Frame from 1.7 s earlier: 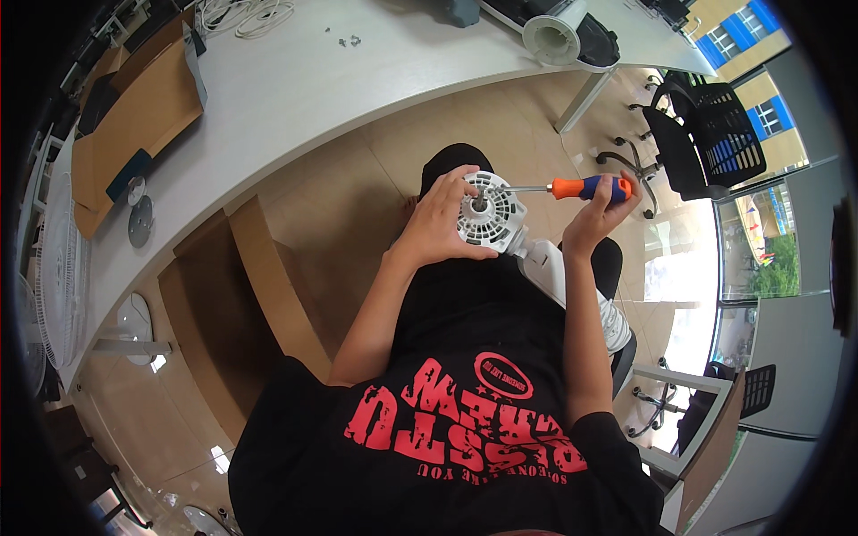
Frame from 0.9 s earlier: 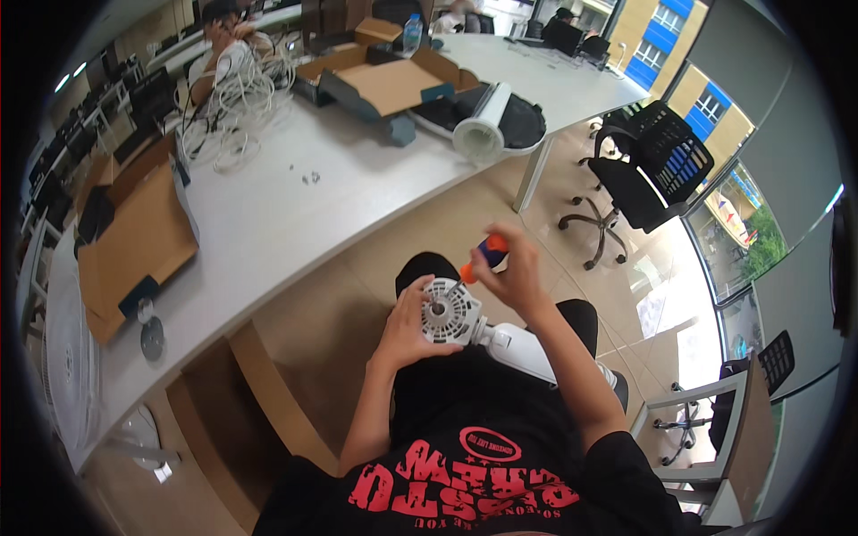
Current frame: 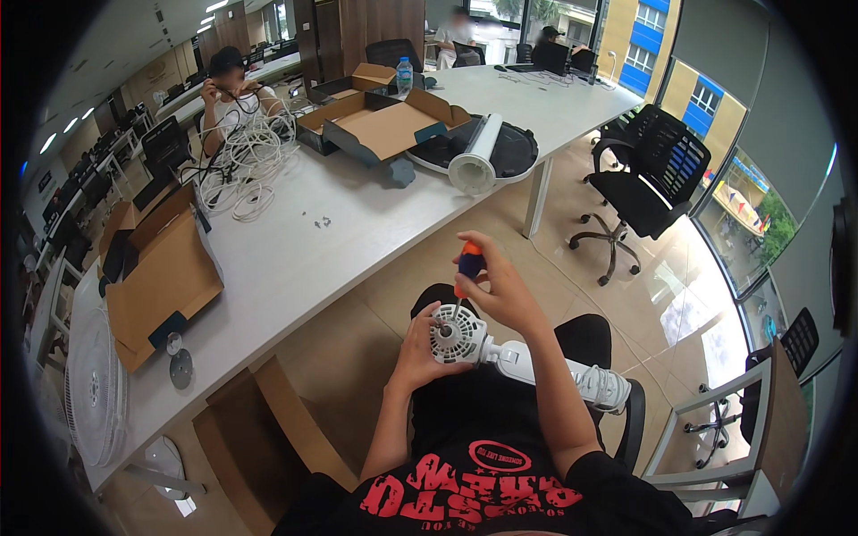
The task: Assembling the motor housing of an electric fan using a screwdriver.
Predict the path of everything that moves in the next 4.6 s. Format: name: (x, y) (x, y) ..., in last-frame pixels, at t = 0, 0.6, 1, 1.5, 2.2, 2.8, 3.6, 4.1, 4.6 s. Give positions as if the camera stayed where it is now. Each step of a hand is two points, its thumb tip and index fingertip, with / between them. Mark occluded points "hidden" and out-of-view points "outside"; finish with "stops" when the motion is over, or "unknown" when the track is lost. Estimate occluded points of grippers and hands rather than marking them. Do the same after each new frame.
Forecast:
orange and blue screwdriver: (464, 279) (473, 277) (479, 276) (472, 281) (477, 279) (480, 276) (519, 250) (532, 249) (514, 275)
right hand: (456, 277)/(460, 234) (471, 271)/(480, 227) (478, 268)/(491, 225) (471, 274)/(484, 228) (471, 274)/(488, 225) (478, 270)/(497, 222) (534, 242)/(564, 213) (557, 245)/(572, 231) (535, 270)/(535, 260)

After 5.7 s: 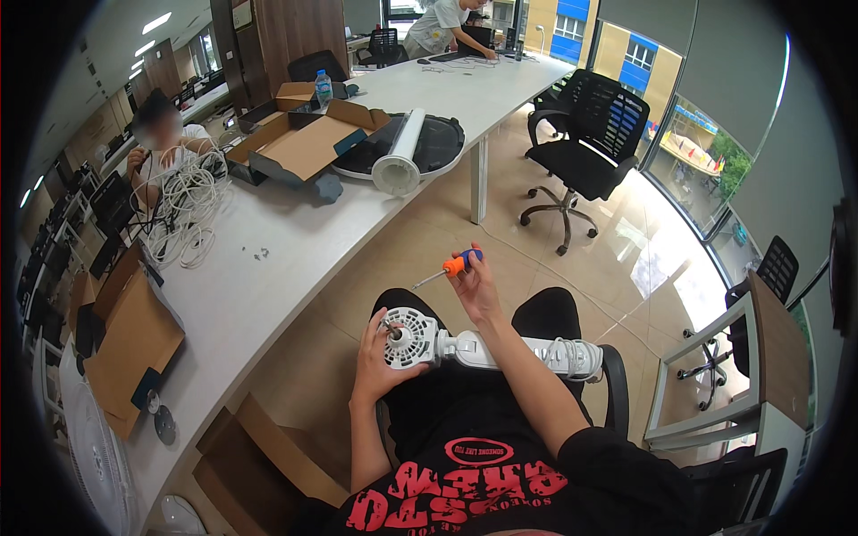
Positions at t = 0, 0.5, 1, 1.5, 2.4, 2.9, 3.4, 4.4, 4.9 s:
orange and blue screwdriver: (453, 267) (453, 267) (454, 266) (456, 267) (441, 240) (321, 214) (467, 280) (470, 286) (469, 290)
right hand: (472, 254)/(470, 242) (472, 254)/(470, 241) (472, 253)/(470, 241) (473, 253)/(470, 241) (463, 232)/(465, 220) (347, 201)/(369, 183) (484, 268)/(476, 263) (487, 269)/(481, 263) (483, 268)/(483, 255)

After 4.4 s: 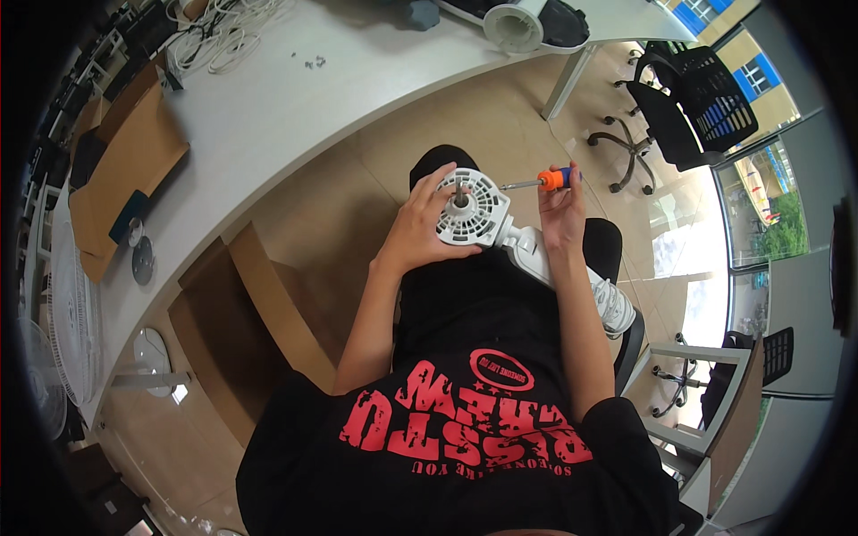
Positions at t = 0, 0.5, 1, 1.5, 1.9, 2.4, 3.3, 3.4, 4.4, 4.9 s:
orange and blue screwdriver: (548, 180) (546, 184) (562, 179) (578, 145) (543, 124) (521, 118) (522, 116) (529, 114) (502, 124) (483, 126)
right hand: (575, 172)/(569, 162) (575, 170)/(575, 156) (589, 160)/(606, 142) (596, 112)/(625, 90) (561, 87)/(586, 61) (530, 86)/(547, 56) (532, 85)/(551, 46) (540, 82)/(558, 44) (489, 128)/(499, 80) (484, 142)/(467, 91)

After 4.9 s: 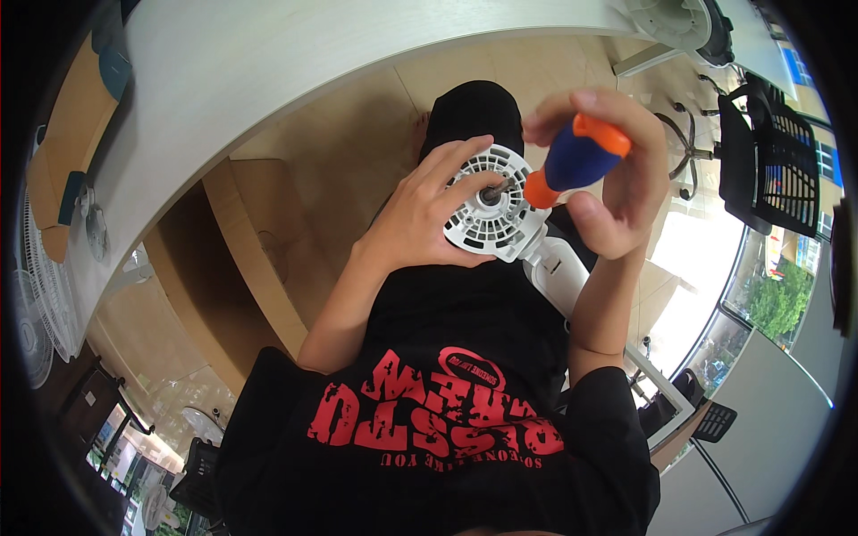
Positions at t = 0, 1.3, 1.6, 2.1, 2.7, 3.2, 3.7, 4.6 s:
orange and blue screwdriver: (563, 169) (547, 192) (543, 196) (543, 210) (539, 215) (541, 215) (538, 226) (539, 231)
white fan motor housing with stem: (499, 206) (483, 195) (480, 191) (481, 194) stops
left hand: (485, 249)/(499, 182) (474, 231)/(478, 164) (470, 225)/(478, 156) (472, 224)/(482, 156) (471, 224)/(482, 153) (473, 225)/(480, 157) (473, 225)/(483, 155) (476, 235)/(485, 156)
right hand: (551, 186)/(566, 98) (521, 190)/(534, 145) (527, 178)/(545, 137) (527, 186)/(558, 148) (533, 198)/(545, 169) (533, 192)/(554, 159) (528, 209)/(549, 175) (533, 213)/(558, 191)

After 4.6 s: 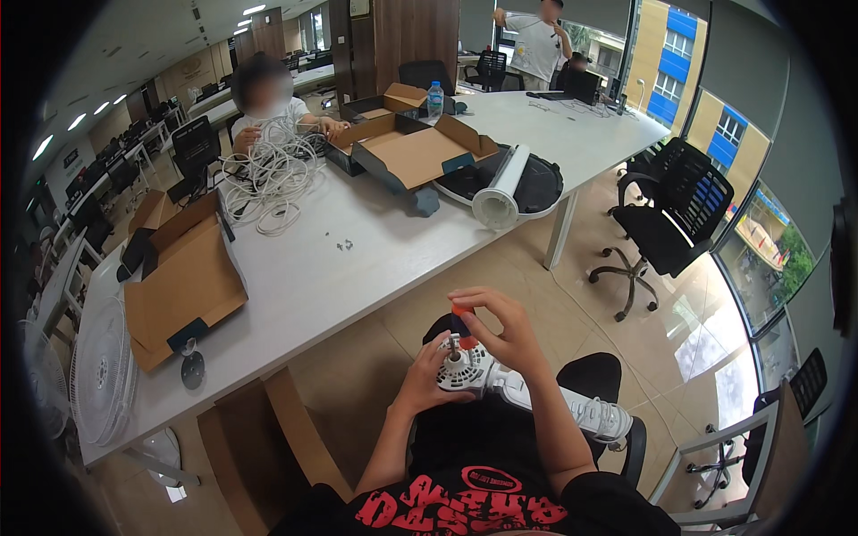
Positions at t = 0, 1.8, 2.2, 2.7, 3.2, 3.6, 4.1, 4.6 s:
orange and blue screwdriver: (464, 327) (467, 334) (462, 327) (466, 330) (465, 332) (467, 331) (464, 337) (429, 361)
white fan motor housing with stem: (465, 367) (459, 368) (450, 370) (451, 370) (452, 370) (463, 369) (467, 363) (443, 378)
right hand: (458, 322)/(459, 306) (459, 320)/(458, 304) (449, 323)/(452, 313) (452, 325)/(460, 311) (454, 326)/(455, 315) (464, 325)/(459, 309) (470, 323)/(469, 311) (431, 348)/(426, 335)

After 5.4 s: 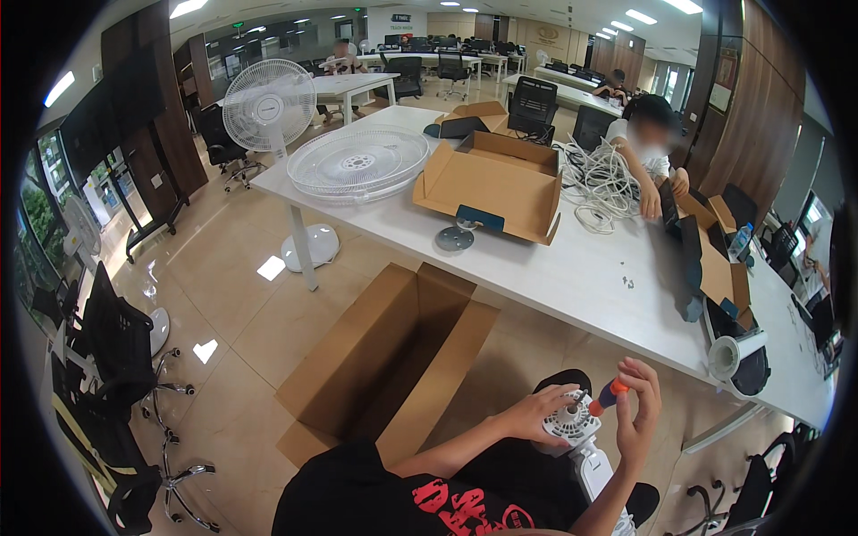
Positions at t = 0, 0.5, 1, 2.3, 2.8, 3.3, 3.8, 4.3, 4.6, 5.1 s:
orange and blue screwdriver: (603, 399) (609, 398) (619, 398) (632, 404) (629, 405) (631, 404) (634, 406) (636, 400) stops
white fan motor housing with stem: (574, 422) (577, 424) (573, 425) (581, 427) (582, 430) (582, 430) (591, 426) stops
left hand: (561, 442)/(573, 401) (562, 443)/(577, 397) (566, 441)/(581, 405) (574, 443)/(594, 404) (572, 447)/(593, 407) (573, 447)/(593, 406) (573, 448)/(597, 403) (576, 451)/(599, 406) stops
right hand: (612, 393)/(620, 381) (616, 391)/(619, 377) (616, 395)/(624, 381) (629, 399)/(637, 387) (629, 399)/(636, 383) (627, 400)/(635, 383) (632, 403)/(645, 390) (637, 396)/(649, 379) (640, 395)/(650, 373) (636, 395)/(650, 372)

